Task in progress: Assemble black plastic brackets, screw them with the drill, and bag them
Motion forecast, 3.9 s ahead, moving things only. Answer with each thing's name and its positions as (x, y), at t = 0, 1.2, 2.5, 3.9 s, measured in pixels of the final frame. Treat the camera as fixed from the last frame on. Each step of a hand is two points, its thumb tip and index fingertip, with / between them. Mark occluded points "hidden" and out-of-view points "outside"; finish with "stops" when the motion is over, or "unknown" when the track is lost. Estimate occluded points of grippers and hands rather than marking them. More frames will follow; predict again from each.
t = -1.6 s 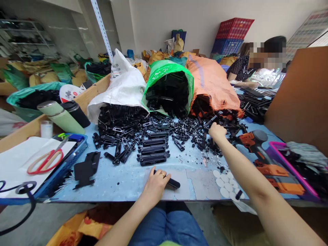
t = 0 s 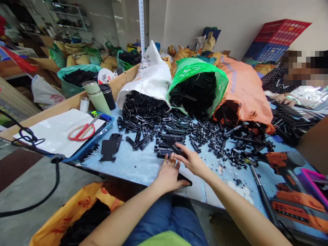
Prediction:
black plastic bracket: (180, 178) (171, 173) (183, 176) (192, 187)
black plastic bracket arm: (178, 150) (196, 181) (206, 186) (205, 193)
left hand: (189, 183)/(184, 162) (196, 190)/(191, 176) (173, 166)/(173, 171) (195, 185)/(186, 184)
right hand: (176, 157)/(175, 146) (202, 186)/(202, 182) (207, 176)/(204, 173) (212, 196)/(212, 194)

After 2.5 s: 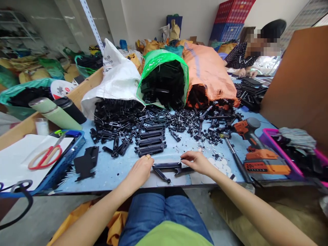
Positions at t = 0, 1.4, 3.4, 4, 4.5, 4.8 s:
orange and black cordless drill: (256, 143) (256, 143) hidden (157, 120) (153, 129) (151, 134)
black plastic bracket: (166, 168) (175, 175) (147, 171) stops
black plastic bracket arm: (184, 171) (183, 178) hidden hidden hidden hidden
left hand: (151, 162)/(152, 167) (171, 174)/(166, 174) (172, 145)/(164, 134) (171, 145)/(163, 134) (169, 157)/(160, 142) (168, 159)/(160, 145)
right hand: (183, 161)/(181, 159) (187, 179)/(191, 176) unknown

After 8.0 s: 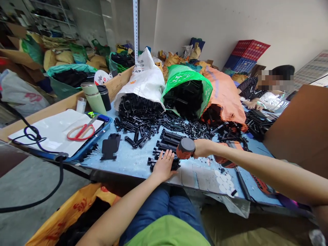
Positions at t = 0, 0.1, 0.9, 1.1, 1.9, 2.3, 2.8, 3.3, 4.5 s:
orange and black cordless drill: (201, 150) (201, 150) (231, 165) (252, 165) (251, 162) stops
batch of black plastic brackets: (167, 149) (167, 149) (167, 149) (167, 149) (168, 149) (160, 173) (99, 230) (84, 243) hidden
left hand: (178, 173)/(174, 154) (178, 172)/(174, 154) (178, 171)/(176, 154) (178, 171)/(176, 154) (169, 183)/(169, 190) (150, 185)/(154, 183) (79, 236)/(97, 222) (87, 215)/(65, 219) (156, 144)/(158, 135)
right hand: (195, 157)/(196, 156) (196, 158)/(196, 157) (225, 161)/(224, 158) (248, 154)/(252, 157) (176, 139)/(172, 130) (162, 162)/(160, 156) (101, 233)/(102, 195) (127, 213)/(124, 193) (191, 112)/(195, 110)

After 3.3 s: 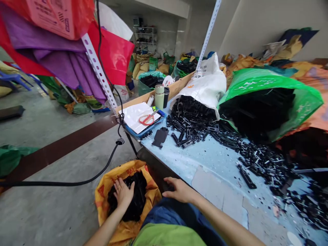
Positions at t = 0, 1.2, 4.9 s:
black plastic bracket: hidden (204, 152) (245, 171)
left hand: (136, 178)/(126, 171) (203, 150)/(207, 142) (245, 170)/(247, 164)
right hand: (164, 195)/(164, 179) (260, 129)/(270, 129) (247, 173)/(245, 164)

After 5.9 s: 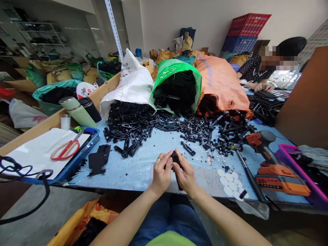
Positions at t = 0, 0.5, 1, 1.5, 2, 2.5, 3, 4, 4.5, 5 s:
black plastic bracket: (176, 164) (175, 177) (167, 173) (166, 175) (166, 175) (171, 175) (171, 175) (170, 176) (159, 172) (173, 175)
black plastic bracket arm: hidden (208, 143) (200, 149) (186, 184) (184, 181) (188, 180) (191, 181) (185, 181) (187, 181) (189, 181)
left hand: (170, 161)/(173, 152) (172, 177)/(181, 172) (175, 175)/(179, 169) (186, 192)/(181, 173) (187, 194)/(180, 177) (180, 134)/(180, 132) (187, 137)/(188, 135) (156, 173)/(162, 171) (180, 177)/(177, 174) (165, 175)/(165, 167)
right hand: (174, 165)/(174, 151) (207, 136)/(210, 132) (203, 159)/(201, 156) (190, 187)/(194, 183) (190, 184)/(194, 180) (193, 183)/(192, 177) (197, 170)/(197, 166) (188, 174)/(185, 175) unknown

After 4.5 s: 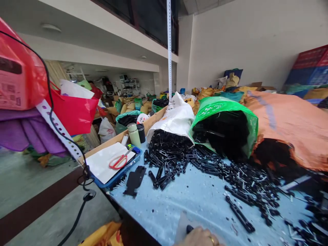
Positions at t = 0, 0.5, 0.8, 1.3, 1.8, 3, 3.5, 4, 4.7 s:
black plastic bracket: (191, 230) outside outside outside (229, 229) (201, 178) stops
black plastic bracket link: hidden hidden hidden hidden hidden hidden (224, 206) (196, 204) (206, 231)
flat black plastic bracket housing: hidden hidden hidden hidden hidden hidden hidden (226, 158) outside
left hand: outside (201, 242)/(202, 228) outside/(215, 244) outside (218, 220)/(229, 227) (220, 189)/(215, 180) (220, 209)/(226, 205) (195, 205)/(199, 200) (211, 235)/(210, 219)

